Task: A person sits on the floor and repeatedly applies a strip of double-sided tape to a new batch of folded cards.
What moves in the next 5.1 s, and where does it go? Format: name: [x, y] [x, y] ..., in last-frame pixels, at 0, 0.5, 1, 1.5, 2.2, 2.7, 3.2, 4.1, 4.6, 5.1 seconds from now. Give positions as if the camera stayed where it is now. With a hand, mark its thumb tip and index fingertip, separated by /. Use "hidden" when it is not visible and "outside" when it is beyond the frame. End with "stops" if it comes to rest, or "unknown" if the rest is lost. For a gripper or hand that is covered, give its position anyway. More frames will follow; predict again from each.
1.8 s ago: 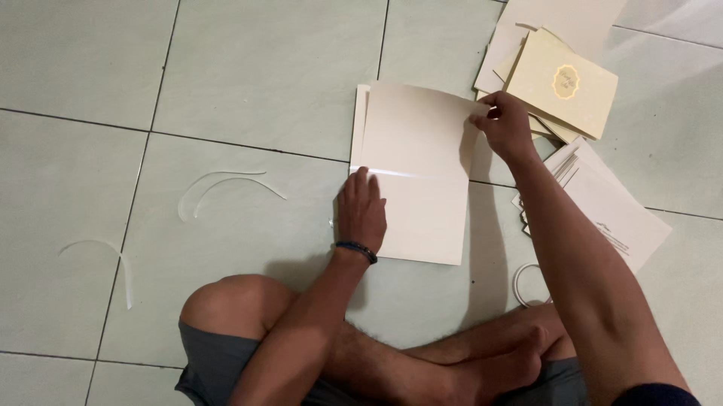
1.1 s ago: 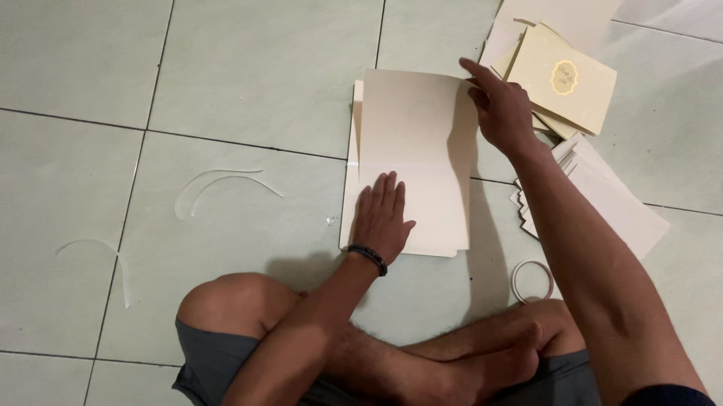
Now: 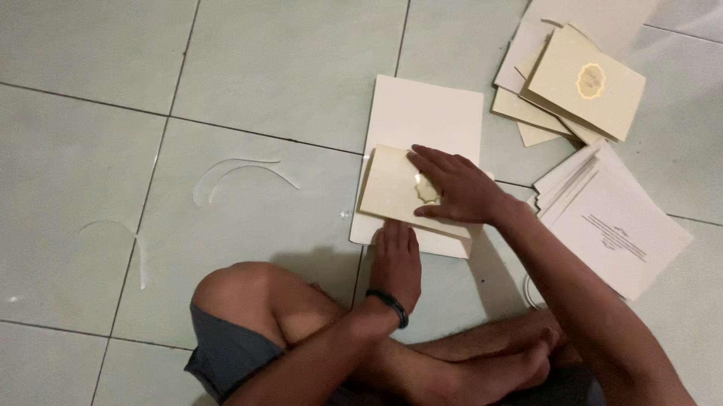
cream folding card with gold emblem: [420, 192] [422, 203] [420, 203] [420, 205] [422, 209] [419, 217] [421, 225] [415, 208] [418, 209] [417, 199]
left hand: [410, 263]/[409, 232] [415, 275]/[414, 251] [416, 272]/[418, 244] [411, 237]/[407, 217] [385, 194]/[374, 164] [382, 171]/[382, 173] [392, 178]/[392, 178] [373, 161]/[371, 162] [365, 159]/[370, 163] [374, 166]/[367, 164]
right hand: [413, 215]/[408, 155] [412, 236]/[401, 180] [407, 241]/[399, 189] [409, 249]/[397, 192] [429, 182]/[432, 170] [425, 187]/[423, 182] [412, 188]/[415, 190] [470, 172]/[470, 175] [474, 171]/[472, 176] [468, 184]/[469, 187]

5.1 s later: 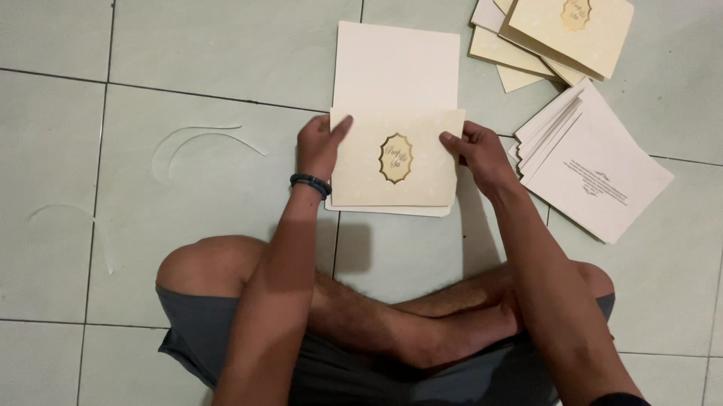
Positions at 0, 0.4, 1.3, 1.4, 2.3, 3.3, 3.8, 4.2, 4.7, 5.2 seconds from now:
cream folding card with gold emblem: [395, 158] [393, 158] [403, 146] [404, 144] [395, 141] [393, 155] stops
left hand: [347, 124]/[340, 123] [336, 123]/[336, 123] [353, 143]/[348, 137] [354, 139]/[351, 133] [342, 152]/[339, 146] [389, 172]/[393, 130] [385, 159]/[386, 127] [379, 143]/[360, 108] [379, 143]/[361, 108] [367, 138]/[368, 115]
right hand: [448, 138]/[449, 141] [442, 141]/[447, 142] [441, 131]/[448, 133] [447, 129]/[449, 135] [442, 174]/[448, 167] [432, 185]/[408, 147] [385, 151]/[393, 118] [394, 149]/[399, 117] [410, 143]/[435, 115] [403, 216]/[399, 160]

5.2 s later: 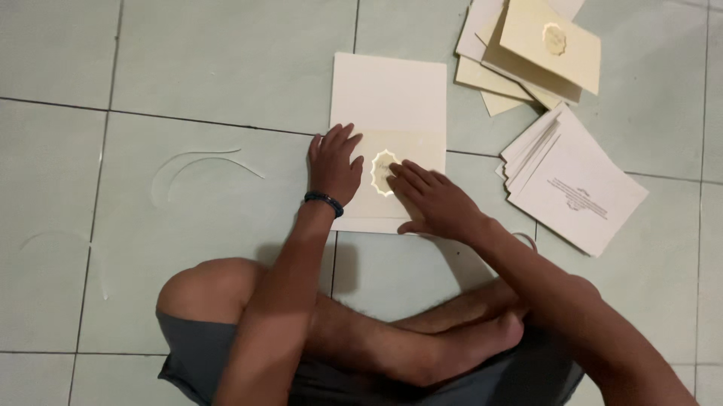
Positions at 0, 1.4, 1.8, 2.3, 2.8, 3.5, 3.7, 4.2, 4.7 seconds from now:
cream folding card with gold emblem: [386, 174] [392, 156] stops
left hand: [361, 158]/[361, 137] [401, 204]/[387, 164] [408, 202]/[384, 172] [410, 197]/[393, 161] [413, 203]/[396, 166] stops
right hand: [397, 233]/[391, 179] [452, 78]/[449, 37] [405, 164]/[407, 134] [527, 171]/[527, 155] [442, 174]/[442, 165] stops

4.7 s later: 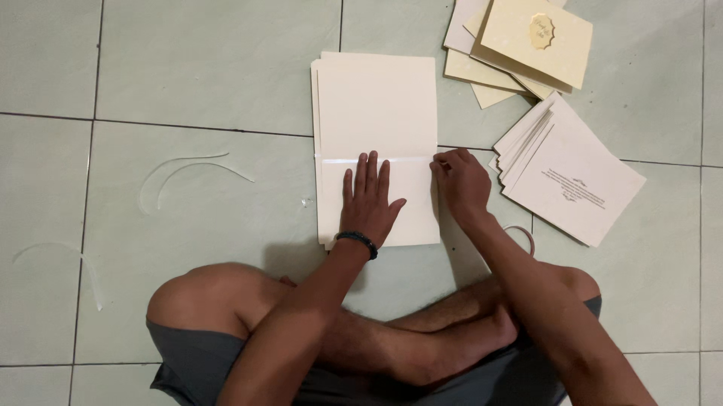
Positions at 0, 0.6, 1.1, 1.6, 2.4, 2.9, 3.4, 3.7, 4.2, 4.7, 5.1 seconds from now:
white tape backing strip: [380, 161] [382, 161] [367, 157] [374, 155] [404, 8] stops
white printed insert sheet: [577, 183] [577, 183] [577, 183] [577, 183] [577, 183] [578, 197] [648, 168] [441, 200] [397, 220] [388, 217] [388, 211]
left hand: [405, 199]/[387, 163] [405, 202]/[395, 172] [400, 203]/[391, 174] [401, 200]/[392, 174] [391, 195]/[391, 181] [380, 179]/[391, 170] [333, 183]/[340, 166] [345, 180]/[341, 146] [337, 181]/[338, 170] [334, 180]/[326, 173] [329, 176]/[327, 171]
right hand: [435, 166]/[438, 160] [425, 146]/[429, 151] outside [403, 163]/[383, 146] [508, 69]/[568, 8] [599, 198]/[628, 219] outside/[714, 169] [496, 163]/[503, 160] [452, 183]/[454, 168] [441, 184]/[444, 173] [439, 177]/[441, 164]

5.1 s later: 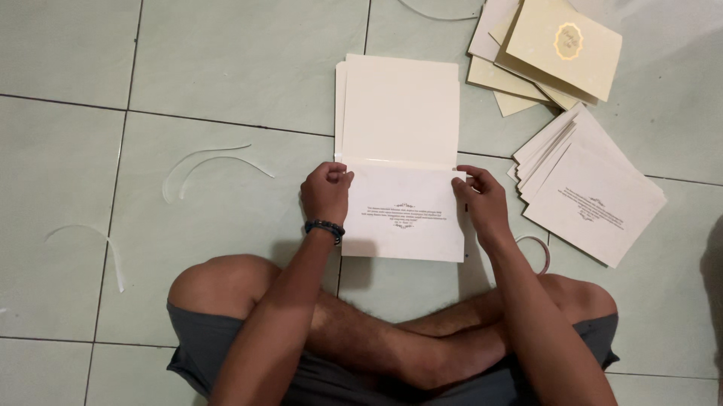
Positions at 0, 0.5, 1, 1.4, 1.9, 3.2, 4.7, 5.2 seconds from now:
left hand: [348, 176]/[346, 171] [350, 182]/[347, 177] [348, 181]/[333, 164] [349, 183]/[335, 167] [347, 176]/[344, 166] [359, 175]/[366, 171] [365, 178]/[367, 170] [350, 166]/[355, 158]
right hand: [457, 182]/[460, 170] [451, 190]/[457, 178] [453, 191]/[461, 175] [453, 189]/[458, 175] [459, 184]/[464, 175] [451, 188]/[449, 176] [452, 178]/[448, 169] [443, 187]/[439, 182]

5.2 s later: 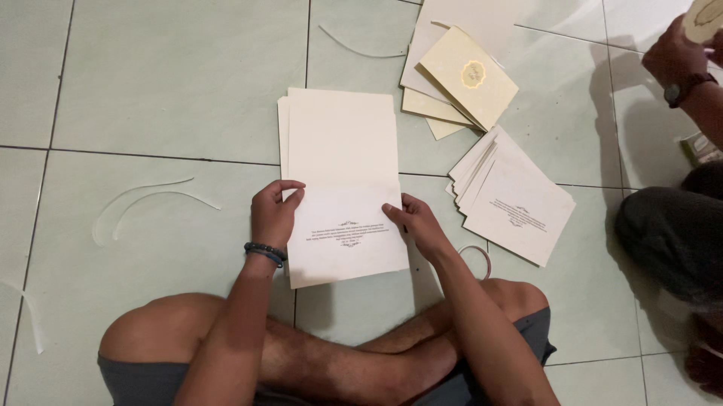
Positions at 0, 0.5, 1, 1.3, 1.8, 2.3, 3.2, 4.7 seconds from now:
white printed insert sheet: [347, 232] [353, 228] [373, 214] [359, 222] [351, 230] stops
left hand: [297, 193]/[301, 185] [293, 199]/[291, 186] [276, 196]/[285, 193] [287, 195]/[291, 196] [293, 208]/[292, 198] [289, 209]/[288, 197] stops
right hand: [386, 207]/[383, 203] [387, 205]/[388, 199] [412, 201]/[412, 196] [395, 203]/[395, 198] [388, 204]/[387, 211] [383, 206]/[387, 214] [389, 208]/[392, 212] [392, 205]/[393, 211]

